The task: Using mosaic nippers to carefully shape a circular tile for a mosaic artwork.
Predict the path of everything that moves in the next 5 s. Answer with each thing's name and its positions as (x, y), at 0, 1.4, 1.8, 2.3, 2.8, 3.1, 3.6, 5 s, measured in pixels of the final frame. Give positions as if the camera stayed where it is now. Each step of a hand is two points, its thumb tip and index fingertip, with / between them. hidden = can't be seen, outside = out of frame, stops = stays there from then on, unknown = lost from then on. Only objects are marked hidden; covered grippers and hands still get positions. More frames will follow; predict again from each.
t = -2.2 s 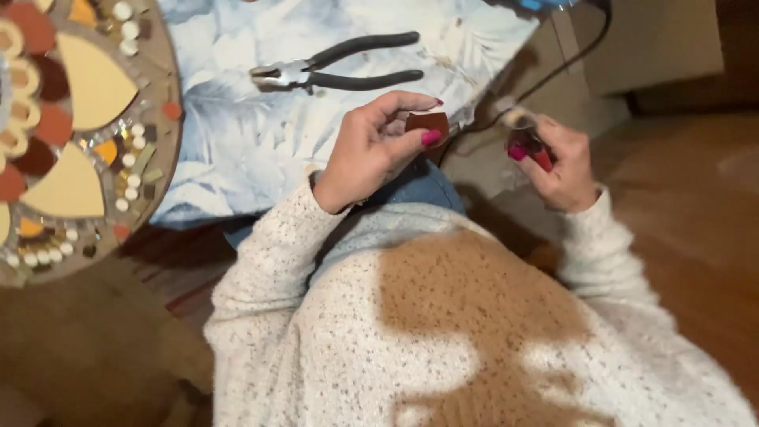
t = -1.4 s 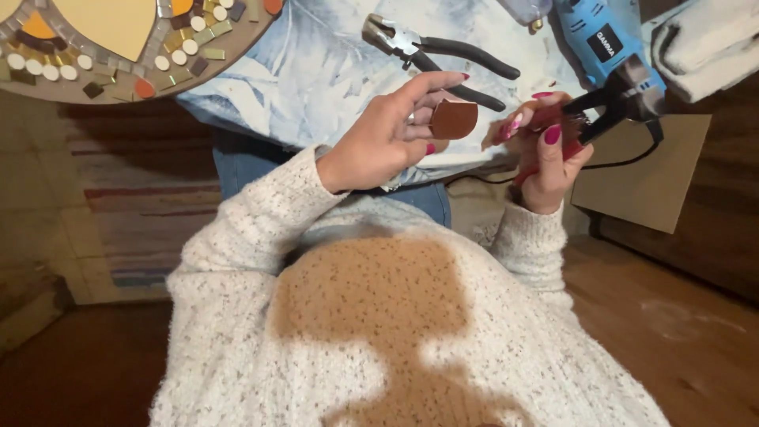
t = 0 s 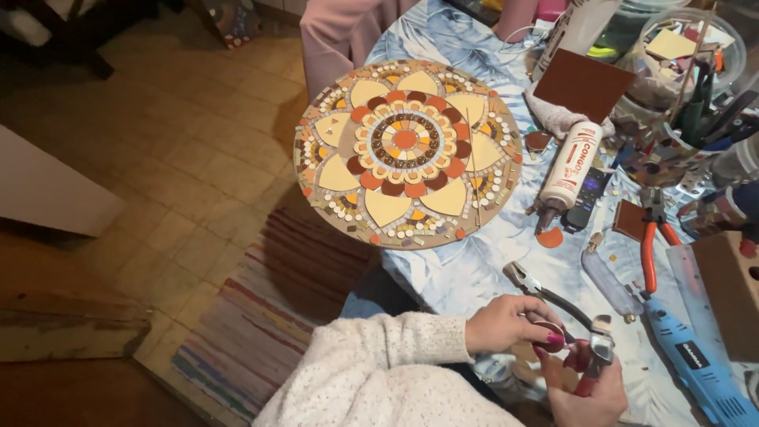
round brown tile: (547, 337) (409, 179) (405, 169) (413, 173) (417, 171) (417, 171) (417, 172) (424, 175)
red-handled mosaic nippers: (593, 363) (530, 170) (511, 170) (503, 168) stops
left hand: (549, 338)/(556, 328) (432, 182)/(423, 153) (415, 166)/(417, 146) (422, 175)/(417, 154) (425, 175)/(422, 154) (426, 174)/(422, 153) (423, 176)/(423, 155) (430, 179)/(430, 158)
right hand: (548, 360)/(581, 347) (504, 171)/(503, 173) (510, 178)/(509, 157) (512, 181)/(506, 147) stops

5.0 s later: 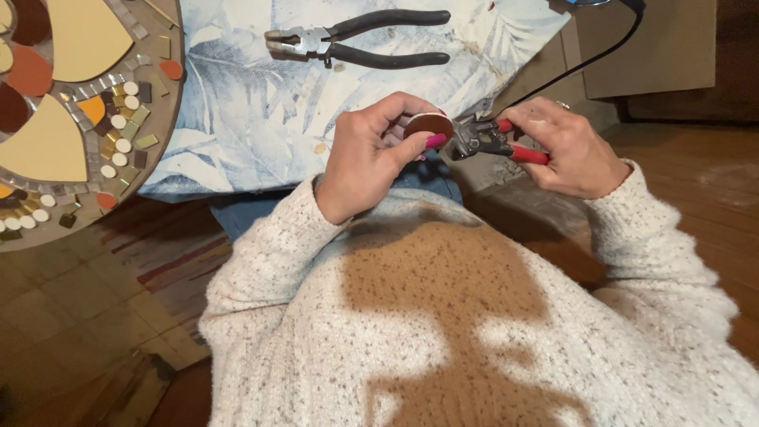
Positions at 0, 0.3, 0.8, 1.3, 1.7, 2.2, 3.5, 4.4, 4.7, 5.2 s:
right hand: (512, 149)/(507, 118) (510, 153)/(504, 116) (511, 154)/(503, 118) (509, 151)/(500, 120) (511, 152)/(505, 120) (512, 155)/(505, 117) (529, 149)/(499, 113) (515, 155)/(494, 117) (524, 154)/(497, 118) (521, 154)/(494, 121)

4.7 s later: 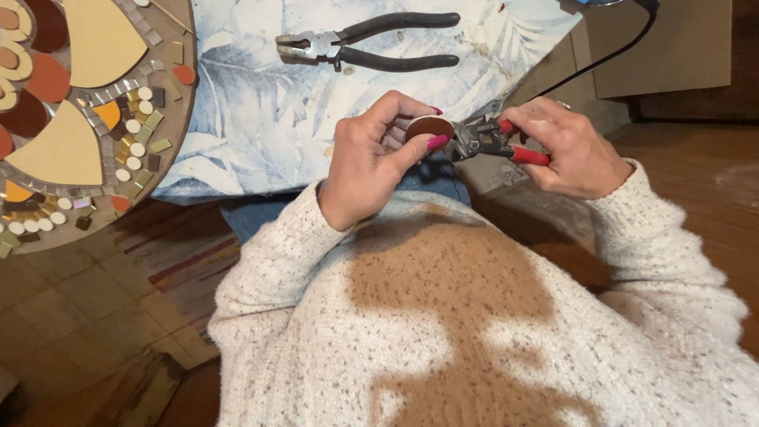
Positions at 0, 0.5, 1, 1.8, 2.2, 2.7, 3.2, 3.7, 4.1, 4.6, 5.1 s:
round brown tile: (429, 133) (429, 134) (432, 133) (434, 138) (419, 115) (413, 133) (414, 134) (423, 126) (424, 125) (442, 126) (448, 132)
red-handled mosaic nippers: (505, 141) (503, 143) (505, 145) (527, 87) (531, 113) (514, 110) (513, 108) (520, 125) (495, 136) (509, 149) (505, 149)
left hand: (437, 140)/(435, 118) (435, 141)/(433, 117) (441, 141)/(437, 120) (444, 146)/(440, 125) (384, 105)/(412, 90) (371, 123)/(413, 111) (384, 123)/(412, 106) (425, 130)/(416, 110) (435, 125)/(424, 99) (440, 132)/(445, 98) (448, 139)/(451, 107)
right hand: (531, 155)/(504, 119) (528, 155)/(501, 122) (527, 159)/(501, 123) (495, 109)/(500, 74) (496, 132)/(501, 128) (480, 131)/(479, 131) (479, 130)/(480, 128) (499, 136)/(502, 114) (485, 150)/(491, 120) (534, 160)/(514, 121) (530, 165)/(508, 118)

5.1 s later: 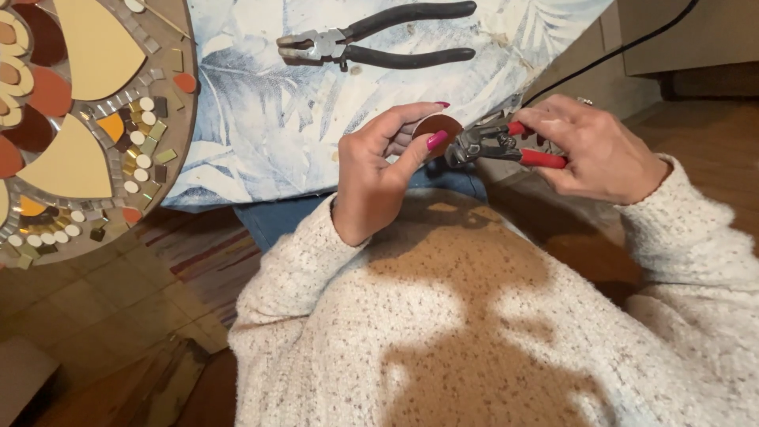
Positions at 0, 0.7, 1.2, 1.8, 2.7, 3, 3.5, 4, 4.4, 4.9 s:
round brown tile: (438, 134) (441, 140) (442, 140) (444, 134) (473, 240) (474, 215) (491, 102) (491, 102) (494, 106) (490, 110)
red-handled mosaic nippers: (514, 144) (514, 144) (514, 146) (517, 139) (521, 270) (527, 237) (559, 130) (550, 128) stops
left hand: (438, 142)/(441, 106) (443, 143)/(443, 121) (445, 143)/(446, 120) (446, 137)/(447, 111) (471, 244)/(482, 229) (472, 219)/(487, 203) (489, 117)/(498, 77) (491, 114)/(499, 80) (495, 116)/(506, 89) (490, 118)/(496, 92)
right hand: (542, 161)/(517, 110) (545, 158)/(516, 110) (548, 156)/(519, 112) (541, 147)/(525, 110) (535, 284)/(530, 257) (552, 249)/(534, 223) (590, 153)/(578, 99) (583, 149)/(575, 97) (578, 146)/(574, 95) (580, 147)/(570, 92)

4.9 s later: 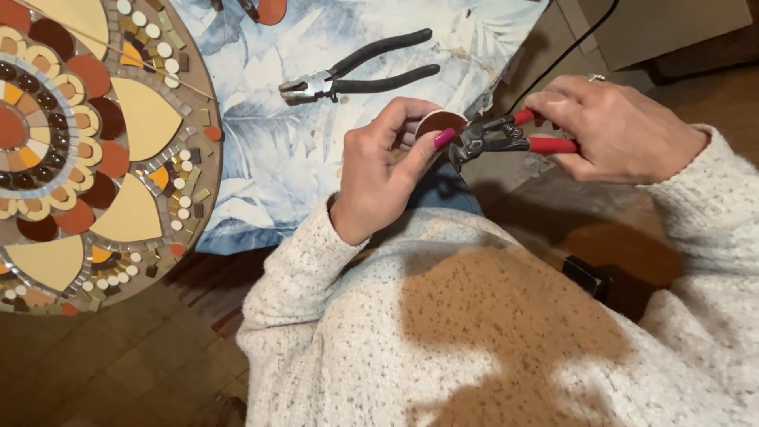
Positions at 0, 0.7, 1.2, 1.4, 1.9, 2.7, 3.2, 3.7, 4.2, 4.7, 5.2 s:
round brown tile: (441, 129) (448, 131) (463, 130) (466, 128) (466, 128) (465, 130) (465, 131) (463, 129) (459, 123) (457, 116) (459, 114)
red-handled mosaic nippers: (519, 133) (519, 134) (533, 137) (533, 135) (531, 134) (529, 135) (530, 135) (529, 133) (526, 139) (514, 146) (513, 148)
left hand: (442, 136)/(443, 113) (449, 137)/(450, 115) (465, 134)/(466, 109) (469, 134)/(470, 109) (470, 134)/(472, 108) (469, 136)/(470, 108) (469, 135)/(469, 108) (468, 136)/(467, 109) (462, 131)/(460, 101) (468, 119)/(461, 98) (463, 117)/(460, 97)
right hand: (558, 143)/(535, 97) (553, 147)/(533, 102) (577, 146)/(554, 111) (575, 147)/(550, 105) (572, 148)/(542, 103) (566, 149)/(541, 105) (569, 148)/(542, 103) (571, 151)/(543, 104) (551, 154)/(532, 118) (513, 172)/(515, 130) (510, 173)/(515, 134)

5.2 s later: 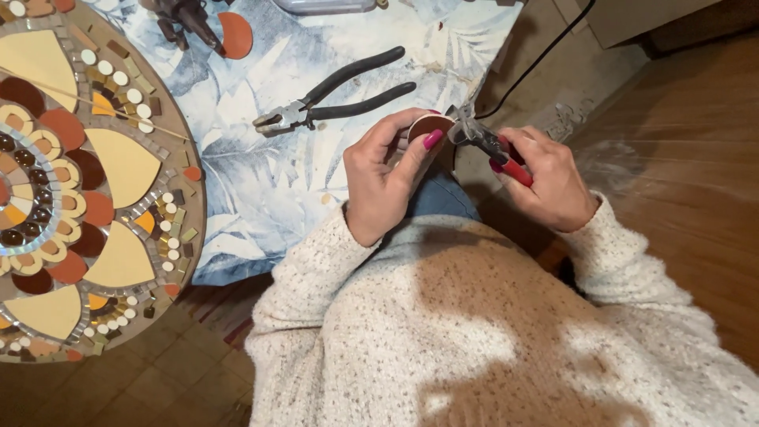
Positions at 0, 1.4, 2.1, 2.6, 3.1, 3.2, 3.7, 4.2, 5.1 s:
left hand: (436, 134)/(431, 115) (444, 140)/(447, 121) (446, 142)/(450, 126) (451, 135)/(449, 119) stops
right hand: (494, 174)/(495, 135) (511, 172)/(506, 131) (515, 168)/(508, 136) (510, 170)/(507, 131) (504, 172)/(502, 133) (504, 172)/(503, 133) (505, 168)/(506, 132) (511, 166)/(506, 136) (503, 169)/(505, 132)

